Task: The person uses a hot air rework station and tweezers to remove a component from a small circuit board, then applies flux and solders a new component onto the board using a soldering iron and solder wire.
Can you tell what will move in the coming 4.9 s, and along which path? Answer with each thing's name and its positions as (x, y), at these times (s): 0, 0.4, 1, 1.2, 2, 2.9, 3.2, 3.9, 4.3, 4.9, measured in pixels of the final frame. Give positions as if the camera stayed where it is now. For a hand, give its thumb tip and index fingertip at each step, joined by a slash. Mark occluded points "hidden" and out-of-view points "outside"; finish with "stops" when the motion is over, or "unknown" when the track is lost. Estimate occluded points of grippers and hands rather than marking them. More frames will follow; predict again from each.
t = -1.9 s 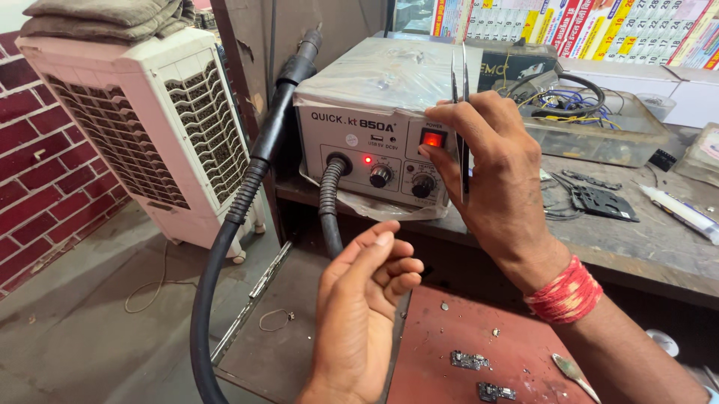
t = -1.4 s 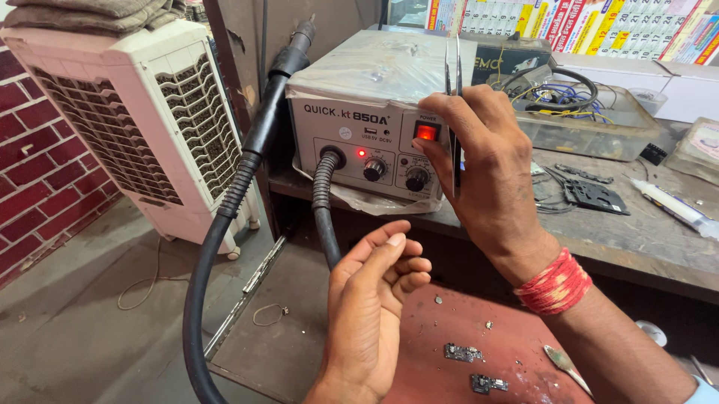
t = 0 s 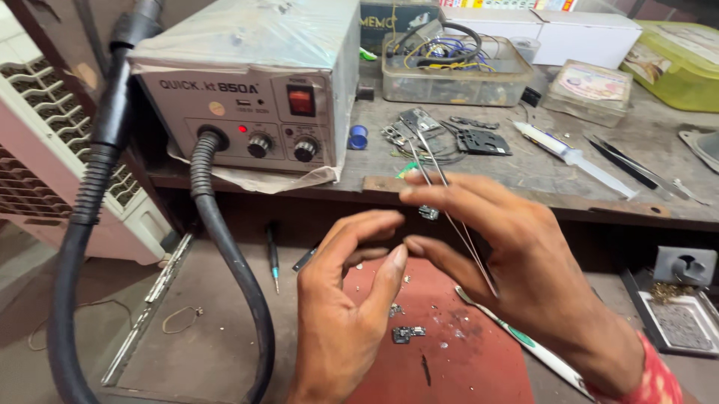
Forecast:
silver metal tweezers: (454, 215) (465, 295) (486, 282) (492, 261) (476, 252) (468, 244) (470, 249) (466, 269) (460, 293) (498, 304)
long black circuit board with a gold patch: (428, 211) (428, 211) (428, 211) (428, 211) (420, 204) (426, 210) (430, 214) (425, 232) (415, 261) (416, 254)
left hand: (400, 254)/(397, 220) (409, 296)/(410, 271) (399, 249)/(394, 224) (394, 229)/(382, 191) (378, 233)/(375, 190) (365, 229)/(365, 195) (367, 236)/(365, 197) (382, 225)/(380, 202) (397, 228)/(404, 228) (385, 229)/(390, 227)
right hand: (415, 252)/(411, 196) (441, 299)/(430, 266) (463, 281)/(472, 248) (475, 265)/(478, 234) (461, 249)/(457, 222) (469, 263)/(466, 235) (480, 269)/(473, 242) (480, 292)/(472, 268) (490, 317)/(472, 293) (499, 316)/(498, 286)

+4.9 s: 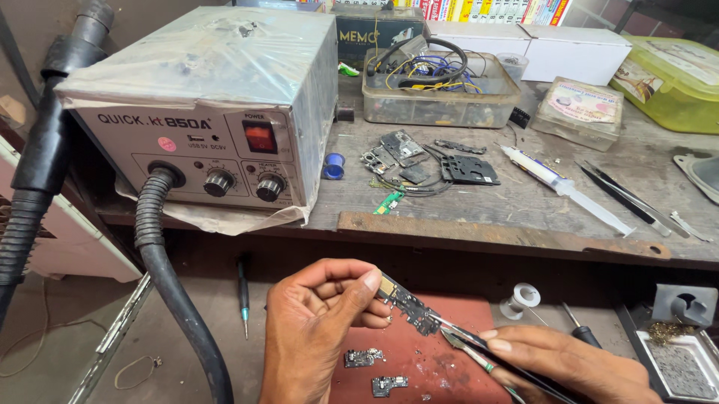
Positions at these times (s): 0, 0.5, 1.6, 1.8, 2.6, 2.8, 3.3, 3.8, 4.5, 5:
silver metal tweezers: (500, 359) (540, 356) (533, 360) (530, 360) (515, 372) (514, 376) (542, 377) (532, 373) (552, 360) (540, 358)
long black circuit board with a gold patch: (407, 304) (412, 305) (424, 312) (424, 314) (418, 321) (418, 322) (418, 327) (425, 329) (426, 320) (427, 316)
left hand: (370, 276)/(377, 271) (371, 284)/(371, 277) (372, 292)/(375, 279) (374, 294)/(377, 281) (368, 298)/(374, 294) (368, 300)/(374, 296) (369, 306)/(371, 299) (372, 308)/(375, 296) (374, 300)/(376, 290) (375, 299)/(378, 288)
right hand: (502, 373)/(500, 339) (548, 365)/(545, 343) (553, 381)/(542, 356) (548, 378)/(542, 351) (553, 399)/(537, 379) (535, 389)/(517, 362) (610, 395)/(569, 374) (564, 402)/(554, 373) (570, 363)/(574, 353) (556, 370)/(563, 345)

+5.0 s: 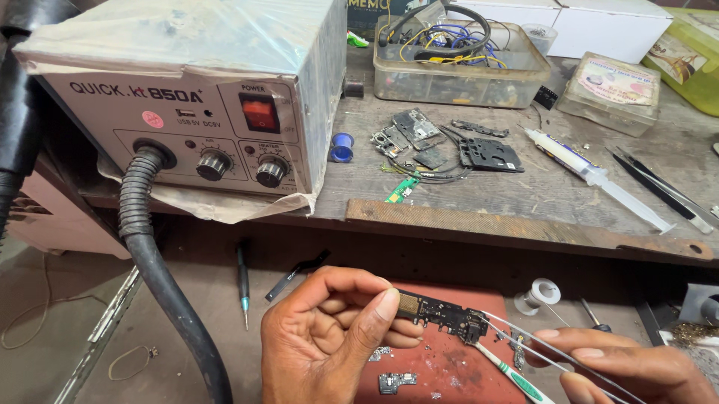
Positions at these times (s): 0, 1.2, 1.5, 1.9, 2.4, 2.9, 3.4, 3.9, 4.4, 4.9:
silver metal tweezers: (557, 358) (574, 357) (573, 358) (584, 343) (556, 331) (552, 329) (558, 338) (557, 340) (501, 330) (479, 327)
long black circuit board with a gold patch: (442, 314) (445, 312) (445, 313) (447, 309) (447, 309) (443, 311) (439, 314) (433, 317) (382, 315) (362, 309)
left hand: (385, 295)/(388, 282) (389, 299)/(392, 285) (387, 301)/(390, 288) (391, 302)/(393, 289) (393, 303)/(399, 296) (388, 307)/(393, 295) (385, 309)/(388, 293) (381, 304)/(385, 289) (345, 307)/(350, 285) (325, 310)/(328, 293)
right hand: (574, 371)/(584, 347) (584, 356)/(590, 349) (587, 351)/(589, 346) (582, 329)/(561, 327) (571, 322)/(541, 314) (571, 325)/(543, 310) (564, 330)/(551, 333) (558, 332)/(541, 331) (496, 327)/(486, 323) (474, 321)/(465, 317)

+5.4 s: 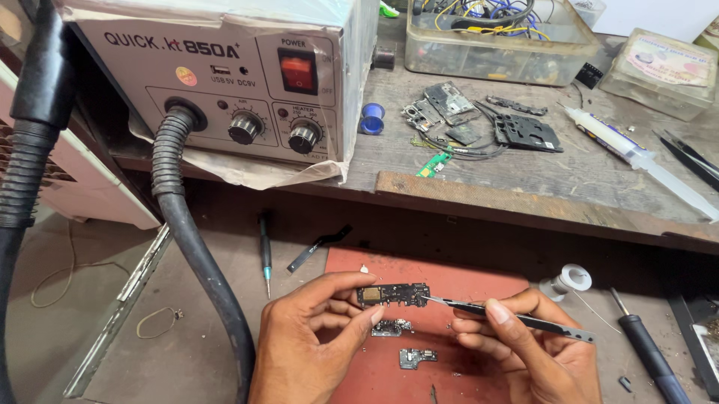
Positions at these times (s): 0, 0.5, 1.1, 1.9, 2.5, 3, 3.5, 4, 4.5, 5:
silver metal tweezers: (510, 318) (507, 321) (506, 322) (509, 319) (514, 321) (525, 317) (596, 278) (571, 211) (523, 188) (515, 200)
long black circuit board with a gold patch: (393, 295) (392, 301) (358, 287) (333, 285) (340, 282) hidden hidden hidden hidden hidden
left hand: (378, 313)/(374, 275) (373, 323)/(371, 290) (339, 306)/(334, 277) (333, 301)/(314, 273) (346, 301)/(332, 271) (370, 285)/(370, 272) (419, 271)/(391, 203) (433, 265)/(397, 192) (432, 254)/(387, 192) (418, 254)/(367, 196)
right hand: (502, 310)/(491, 312) (488, 313)/(484, 315) (490, 315)/(485, 316) (493, 311)/(487, 310) (498, 311)/(491, 311) (502, 320)/(509, 305) (575, 282)/(580, 259) (544, 213)/(546, 194) (505, 191)/(512, 171) (494, 196)/(504, 181)

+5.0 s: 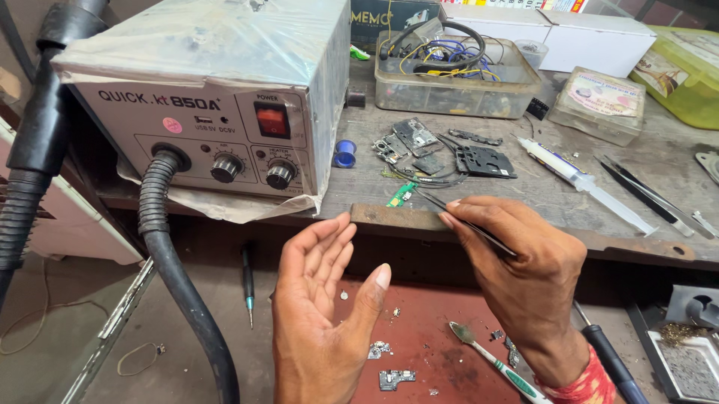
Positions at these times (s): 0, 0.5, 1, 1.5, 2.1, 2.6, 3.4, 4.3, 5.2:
silver metal tweezers: (467, 222) (478, 212) (494, 218) (490, 241) (510, 287) (525, 305) (538, 308) (551, 331) (485, 340)
green circuit board with a USB port: (402, 194) (418, 179) (414, 192) (420, 229) (431, 259) (438, 275) (437, 277) (433, 274) (418, 269)
left hand: (386, 274)/(339, 224) (377, 283)/(342, 229) (383, 267)/(362, 221) (380, 251)/(387, 228) (398, 283)/(401, 257) (404, 299)/(410, 271) (398, 299)/(404, 272) (391, 292)/(393, 252) (405, 310)/(411, 275)
right hand: (449, 219)/(456, 206) (467, 202)/(471, 198) (488, 212)/(483, 209) (505, 237)/(489, 241) (522, 287)/(506, 279) (531, 306)/(521, 294) (548, 309)/(534, 295) (535, 327)/(538, 310) (485, 357)/(499, 338)

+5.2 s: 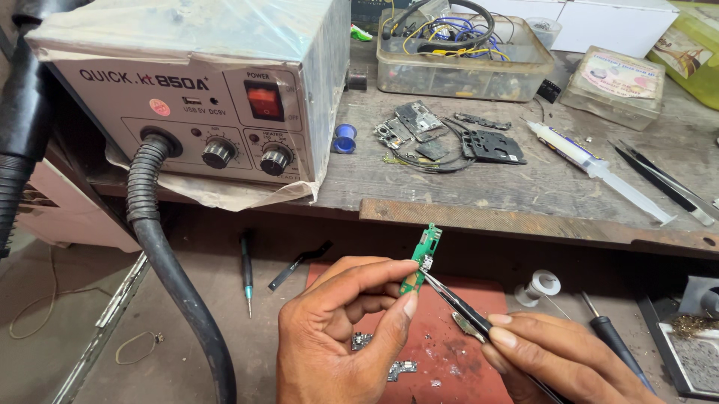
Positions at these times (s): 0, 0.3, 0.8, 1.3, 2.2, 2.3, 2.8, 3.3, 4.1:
silver metal tweezers: (491, 333) (497, 335) (566, 326) (493, 320) (488, 312) (486, 315) (505, 322) (514, 323) (532, 320)
green circuit board with a USB port: (421, 258) (424, 258) (419, 256) (436, 272) (436, 289) (436, 293) (447, 307) (453, 312) (460, 304)
left hand: (407, 302)/(414, 265) (407, 300)/(414, 265) (415, 300)/(412, 273) (445, 313)/(437, 289) (416, 293)/(413, 228) (417, 298)/(429, 247) (422, 310)/(425, 258) (413, 303)/(422, 270) (416, 312)/(420, 280)
right hand: (490, 350)/(506, 332) (498, 357)/(514, 332) (564, 311)/(532, 303) (470, 307)/(459, 297) (458, 308)/(453, 299) (460, 313)/(454, 300) (480, 316)/(474, 310) (491, 315)/(486, 307) (516, 309)/(503, 302)

